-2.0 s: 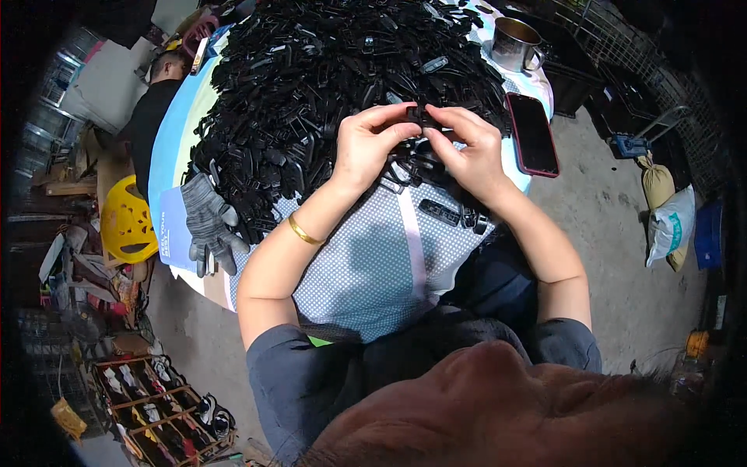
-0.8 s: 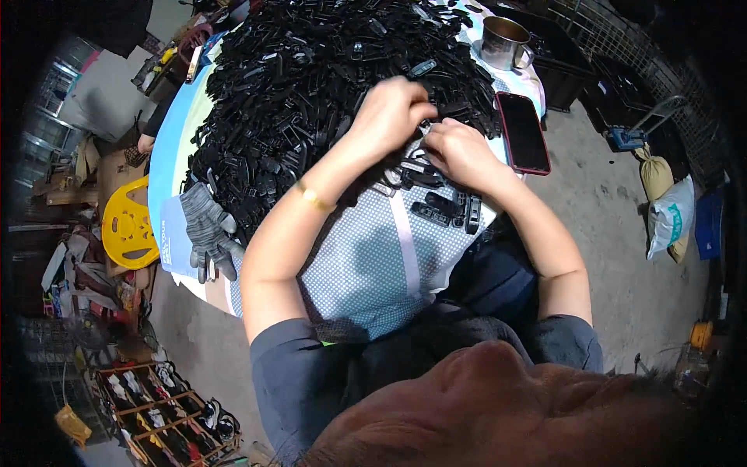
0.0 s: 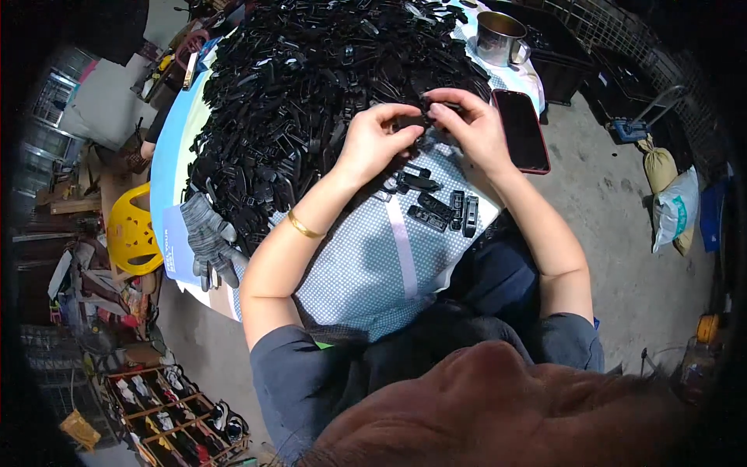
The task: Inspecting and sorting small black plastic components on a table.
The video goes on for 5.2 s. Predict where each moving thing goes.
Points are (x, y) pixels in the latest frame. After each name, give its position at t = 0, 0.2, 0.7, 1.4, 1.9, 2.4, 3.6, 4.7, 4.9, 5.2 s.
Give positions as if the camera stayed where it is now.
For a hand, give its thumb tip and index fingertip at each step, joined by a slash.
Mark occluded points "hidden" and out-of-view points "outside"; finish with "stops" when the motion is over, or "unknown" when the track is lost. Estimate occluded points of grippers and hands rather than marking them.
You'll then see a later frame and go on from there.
black plastic clip: (410, 120) (413, 119) (407, 117) (412, 133) (414, 129) (411, 132) (464, 216) hidden hidden hidden
left hand: (414, 132)/(415, 116) (406, 125)/(406, 105) (403, 130)/(401, 111) (402, 132)/(414, 117) (414, 143)/(422, 118) (417, 141)/(421, 122) (468, 271)/(482, 250) (398, 143)/(399, 127) (402, 141)/(393, 125) (399, 143)/(399, 121)
right hand: (435, 107)/(428, 96) (429, 117)/(417, 99) (419, 134)/(416, 110) (409, 152)/(412, 139) (413, 152)/(406, 138) (414, 165)/(409, 125) (471, 110)/(478, 93) (441, 159)/(440, 147) (436, 137)/(432, 113) (426, 134)/(414, 106)

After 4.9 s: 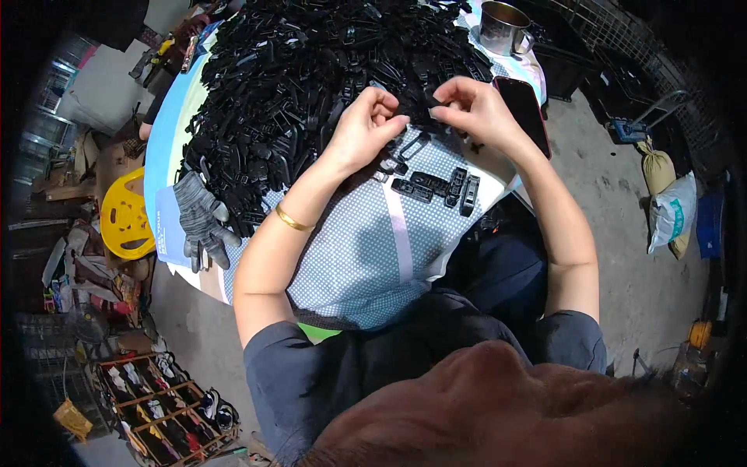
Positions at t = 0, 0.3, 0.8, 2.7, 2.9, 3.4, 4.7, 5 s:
glossy black plastic clip: hidden (388, 113) (398, 103) (439, 227) stops
black plastic clip: hidden hidden hidden (412, 124) (408, 124) (408, 110) (424, 165) (447, 212)
left hand: (403, 121)/(394, 106) (400, 122)/(401, 102) (398, 117)/(398, 100) (423, 147)/(425, 116) (404, 134)/(403, 107) (399, 124)/(400, 103) (427, 166)/(430, 145) (404, 96)/(408, 85)
right hand: (437, 118)/(434, 95) (428, 115)/(417, 86) (414, 113)/(408, 93) (429, 131)/(430, 115) (441, 136)/(429, 126) (429, 120)/(415, 106) (434, 124)/(433, 104) (434, 122)/(437, 112)

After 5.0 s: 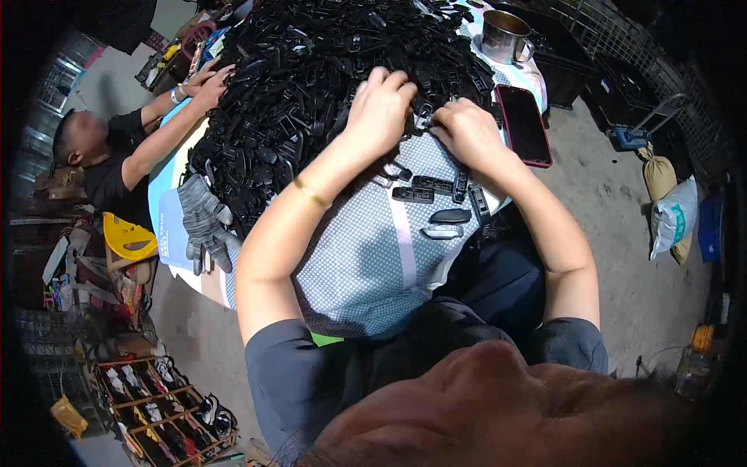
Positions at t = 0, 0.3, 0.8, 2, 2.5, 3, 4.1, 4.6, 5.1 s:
black plastic clip: hidden hidden (401, 110) (408, 117) (402, 112) (418, 168) (434, 184) (421, 191) (423, 192)
left hand: (408, 103)/(411, 92) (388, 93)/(394, 81) (397, 109)/(407, 100) (396, 115)/(404, 105) (409, 123)/(415, 103) (443, 168)/(436, 160) (457, 274)/(468, 265) (440, 360)/(459, 355) (434, 346)/(448, 348)
right hand: (436, 129)/(439, 119) (438, 107)/(434, 95) (421, 117)/(416, 108) (410, 137)/(412, 122) (408, 141)/(402, 109) (402, 196)/(383, 130) (428, 219)/(380, 155) (409, 222)/(378, 187) (411, 218)/(382, 187)

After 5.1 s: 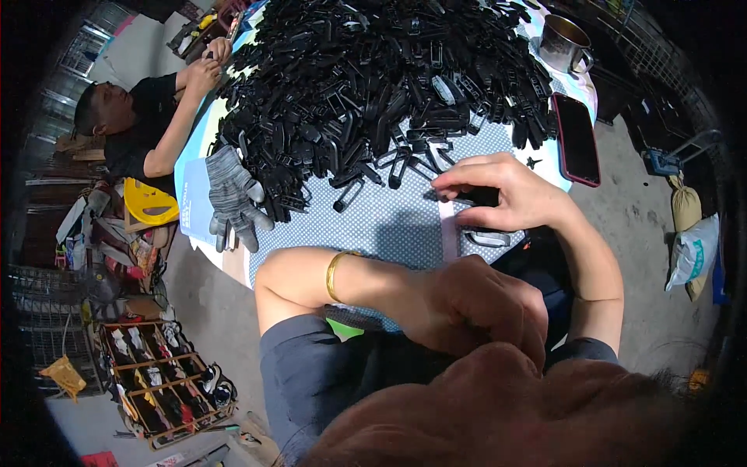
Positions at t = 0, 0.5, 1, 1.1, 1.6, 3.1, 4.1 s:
black plastic clip: (476, 196) (497, 163) (503, 222) (502, 231) stops
black plastic clip: hidden hidden hidden hidden (478, 163) (447, 107) (450, 125)
left hand: (490, 374)/(499, 373) (495, 179)/(503, 158) (496, 239)/(506, 214) (496, 250)/(508, 223) (451, 188)/(469, 161) (441, 125)/(439, 102) (442, 122)/(454, 107)
right hand: (461, 222)/(436, 185) (532, 117)/(552, 110) (482, 132)/(503, 112) (470, 136)/(486, 113) (480, 110)/(476, 92) (457, 121)/(453, 95) (444, 147)/(444, 137)

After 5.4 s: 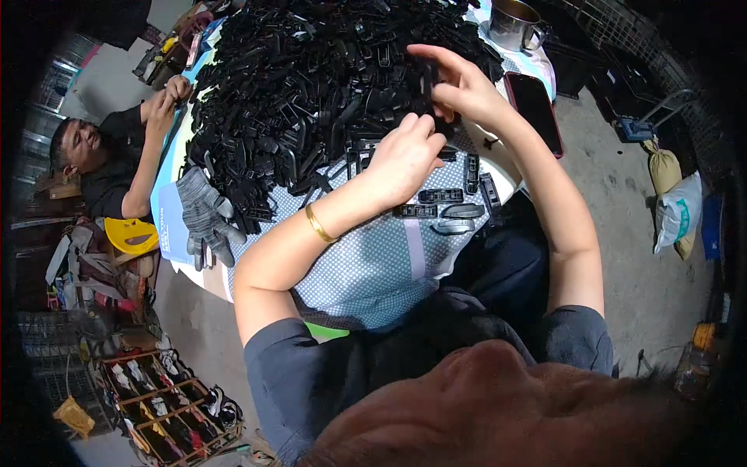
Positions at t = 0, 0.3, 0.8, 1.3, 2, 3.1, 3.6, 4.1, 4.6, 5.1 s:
black oval plastic clip: (444, 154) (413, 135) (405, 102) (396, 98) (402, 97) (387, 98) (386, 177) (420, 247) stops
left hand: (437, 164)/(437, 147) (420, 148)/(411, 129) (393, 107)/(391, 90) (391, 106)/(393, 84) (395, 103)/(400, 87) (383, 100)/(388, 81) (382, 195)/(393, 166) (411, 160)/(399, 148) (391, 145)/(393, 132) (383, 124)/(388, 108)
right hand: (429, 92)/(407, 62) (439, 96)/(419, 71) (410, 109)/(397, 90) (417, 98)/(409, 76) (423, 95)/(413, 80) (402, 109)/(388, 104) (401, 180)/(388, 159) (422, 119)/(415, 107) (426, 95)/(415, 89) (400, 127)/(387, 105)

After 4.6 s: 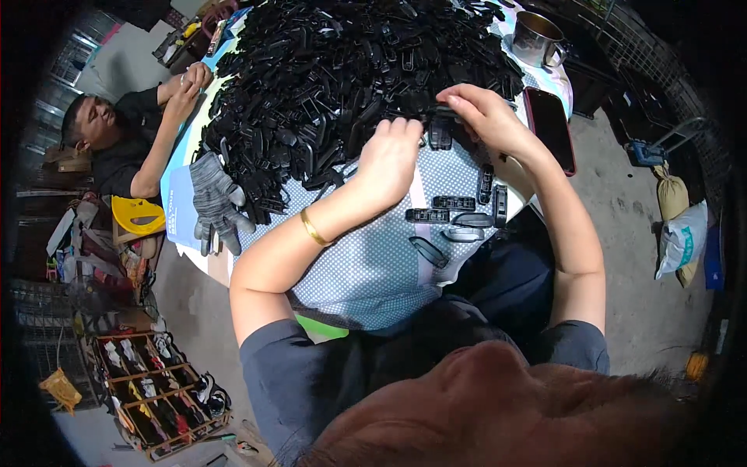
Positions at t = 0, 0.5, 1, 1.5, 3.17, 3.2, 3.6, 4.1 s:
black oval plastic clip: hidden (403, 120) (410, 116) (407, 114) (449, 231) stops
black plastic clip: hidden hidden hidden hidden hidden hidden (423, 136) (417, 114)
left hand: (409, 148)/(412, 136) (403, 127)/(408, 112) (406, 125)/(409, 108) (403, 118)/(409, 103) (426, 162)/(428, 146) (429, 164)/(428, 149) (420, 151)/(418, 131) (407, 119)/(408, 105)
right hand: (447, 102)/(437, 96) (419, 132)/(409, 108) (429, 125)/(417, 102) (425, 131)/(410, 104) (408, 118)/(416, 119) (407, 117)/(416, 121) (440, 114)/(428, 103) (437, 123)/(416, 100)

